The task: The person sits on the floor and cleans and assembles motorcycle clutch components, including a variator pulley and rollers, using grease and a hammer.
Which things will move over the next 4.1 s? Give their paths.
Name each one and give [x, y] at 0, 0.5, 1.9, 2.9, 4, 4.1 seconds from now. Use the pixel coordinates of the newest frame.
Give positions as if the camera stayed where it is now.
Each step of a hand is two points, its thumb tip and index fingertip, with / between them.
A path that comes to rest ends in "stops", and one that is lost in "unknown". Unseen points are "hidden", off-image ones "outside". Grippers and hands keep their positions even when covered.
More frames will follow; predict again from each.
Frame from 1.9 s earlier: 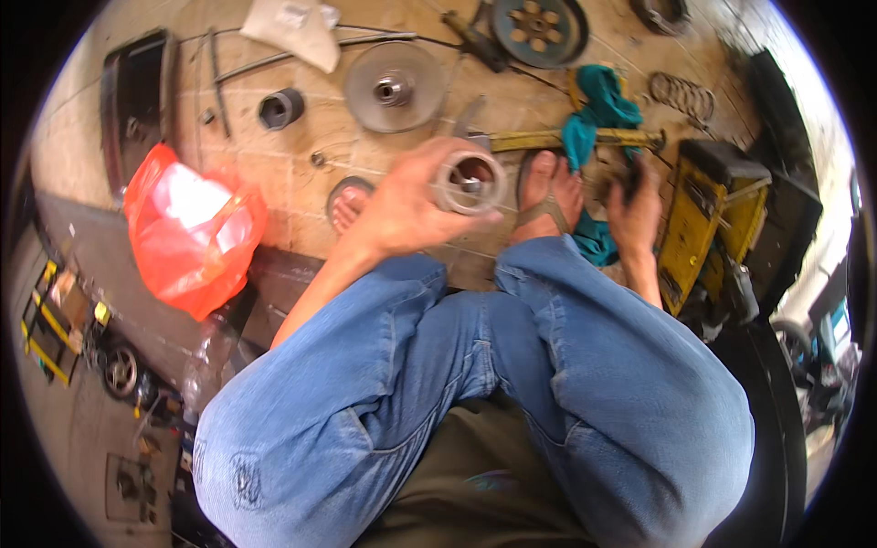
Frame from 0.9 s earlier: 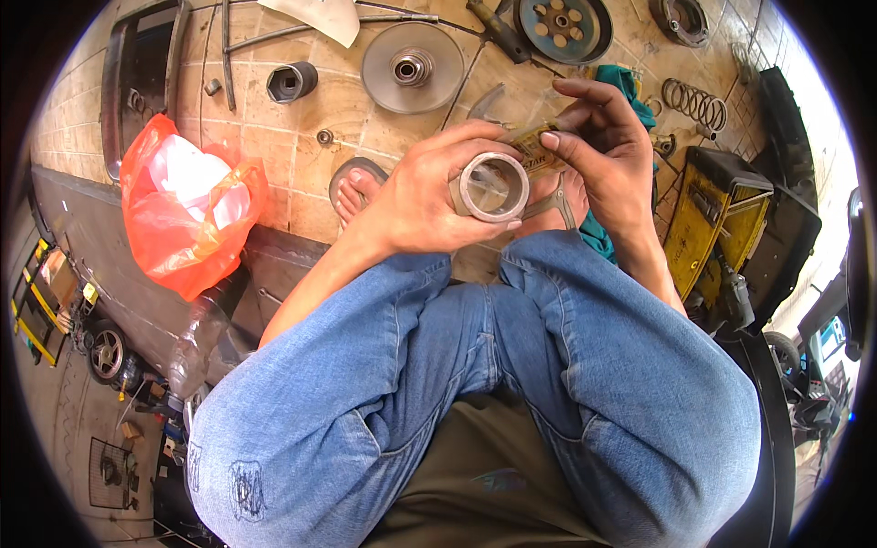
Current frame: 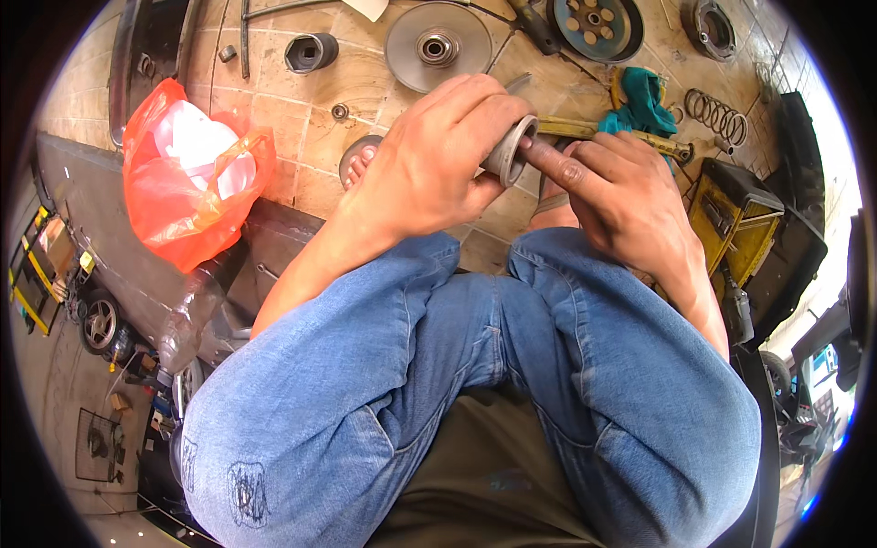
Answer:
cylindrical metal sleeve: [510, 149] [483, 169] [459, 112] [426, 120] [438, 57] [438, 56]
left hand: [499, 151]/[527, 110] [479, 206]/[493, 163] [455, 118]/[452, 88] [426, 135]/[418, 102] [415, 77]/[419, 15] [416, 78]/[419, 15]
right hand: [582, 196]/[528, 149] [567, 187]/[500, 154] [528, 204]/[447, 132] [577, 163]/[539, 127] [457, 35]/[481, 15] [457, 35]/[482, 17]

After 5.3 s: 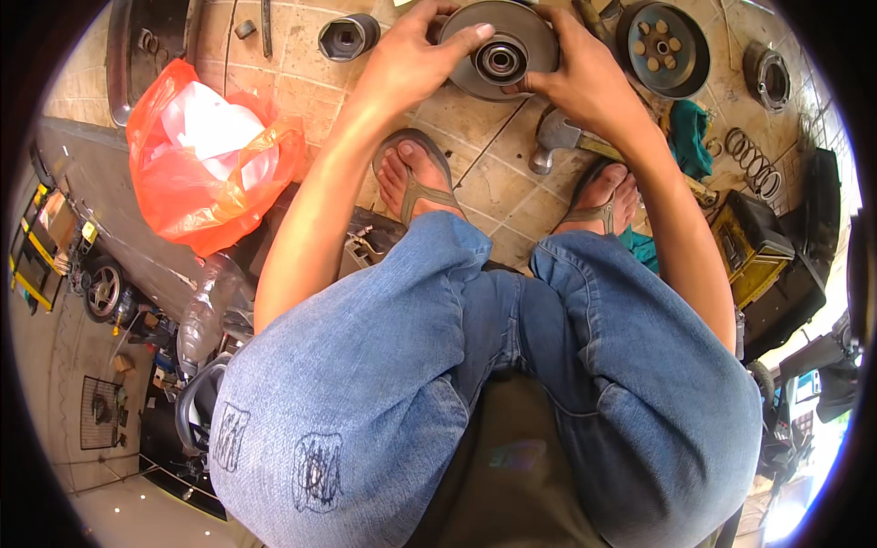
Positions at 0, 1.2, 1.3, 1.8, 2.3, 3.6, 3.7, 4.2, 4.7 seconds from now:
cylindrical metal sleeve: [499, 62] [505, 63] [506, 63] [511, 33] [512, 40] [508, 47] [505, 50] [508, 73] [505, 72]
steel pulley disc with hub: [499, 49] [500, 48] [502, 47] [511, 33] [508, 33] [506, 44] [502, 46] [507, 64] [502, 59]
yellow-handled claw hammer: [592, 144] [592, 144] [592, 144] [595, 143] [648, 82] [602, 119] [606, 118] [608, 144] [608, 144]
left hand: [486, 34]/[459, 16] [487, 69]/outside [486, 65]/outside [516, 68]/outside [524, 66]/[513, 11] [481, 75]/[500, 13] [490, 78]/[496, 19] [481, 93]/[488, 20] [479, 77]/[481, 13]
right hand: [525, 69]/[545, 9] [512, 27]/[553, 22] [509, 19]/[552, 22] [594, 156]/[599, 126] [632, 105]/[626, 73] [607, 149]/[588, 88] [601, 156]/[588, 108] [556, 126]/[557, 92] [507, 94]/[522, 63]

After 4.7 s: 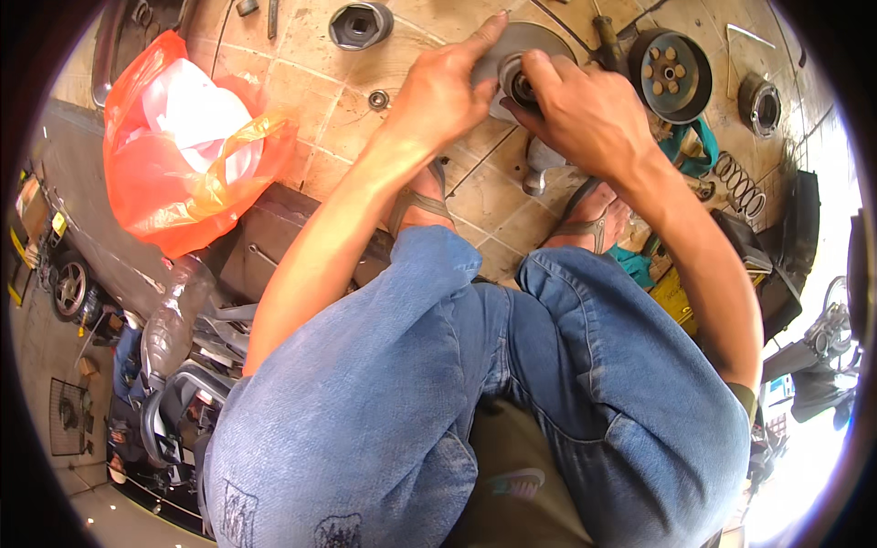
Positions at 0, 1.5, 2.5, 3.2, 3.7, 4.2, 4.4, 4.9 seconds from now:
cylindrical metal sleeve: [518, 79] [522, 42] [499, 68] [506, 65] [503, 104] [499, 106] [503, 110] [494, 71]
steel pulley disc with hub: [521, 66] [526, 35] [498, 87] [509, 59] [501, 89] [500, 93] [502, 96] [503, 69]
left hand: [490, 82]/[503, 18] [502, 9]/[512, 31] [469, 14]/[472, 30] [483, 24]/[500, 52] [465, 87]/[450, 58] [468, 109]/[475, 45] [465, 109]/[473, 48] [464, 87]/[453, 25]
right hand: [519, 102]/[538, 72] [555, 6]/[539, 33] [540, 23]/[536, 29] [527, 40]/[524, 47] [541, 86]/[553, 78] [505, 76]/[539, 76] [506, 77]/[540, 75] [590, 125]/[599, 110]

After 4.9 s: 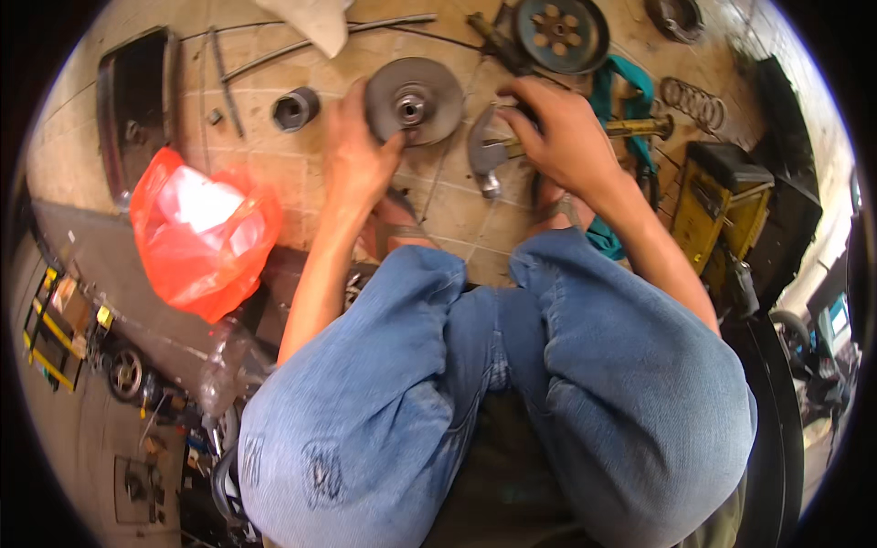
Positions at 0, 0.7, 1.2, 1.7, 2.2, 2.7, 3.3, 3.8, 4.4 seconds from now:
yellow-handled claw hammer: [514, 147] [514, 147] [514, 147] [514, 147] [514, 147] [520, 146] [606, 63] [639, 49] [616, 45]
screwdriver with metal-capped handle: hidden hidden hidden hidden [804, 238] [300, 96] [372, 74] [408, 89] [359, 171]
left hand: [396, 128]/[364, 82] [383, 131]/[367, 115] [342, 114]/[341, 105] [390, 108]/[387, 96] [362, 91]/[369, 83] [347, 77]/[335, 55] [439, 69]/[421, 72] [464, 89]/[460, 69] [408, 148]/[395, 159]
right hand: [501, 115]/[510, 98] [643, 185]/[665, 162] [713, 234]/[717, 240] [703, 199]/[720, 198] [829, 253]/[832, 238] [525, 154]/[507, 106] [582, 131]/[568, 98] [590, 175]/[505, 108] [606, 178]/[570, 126]

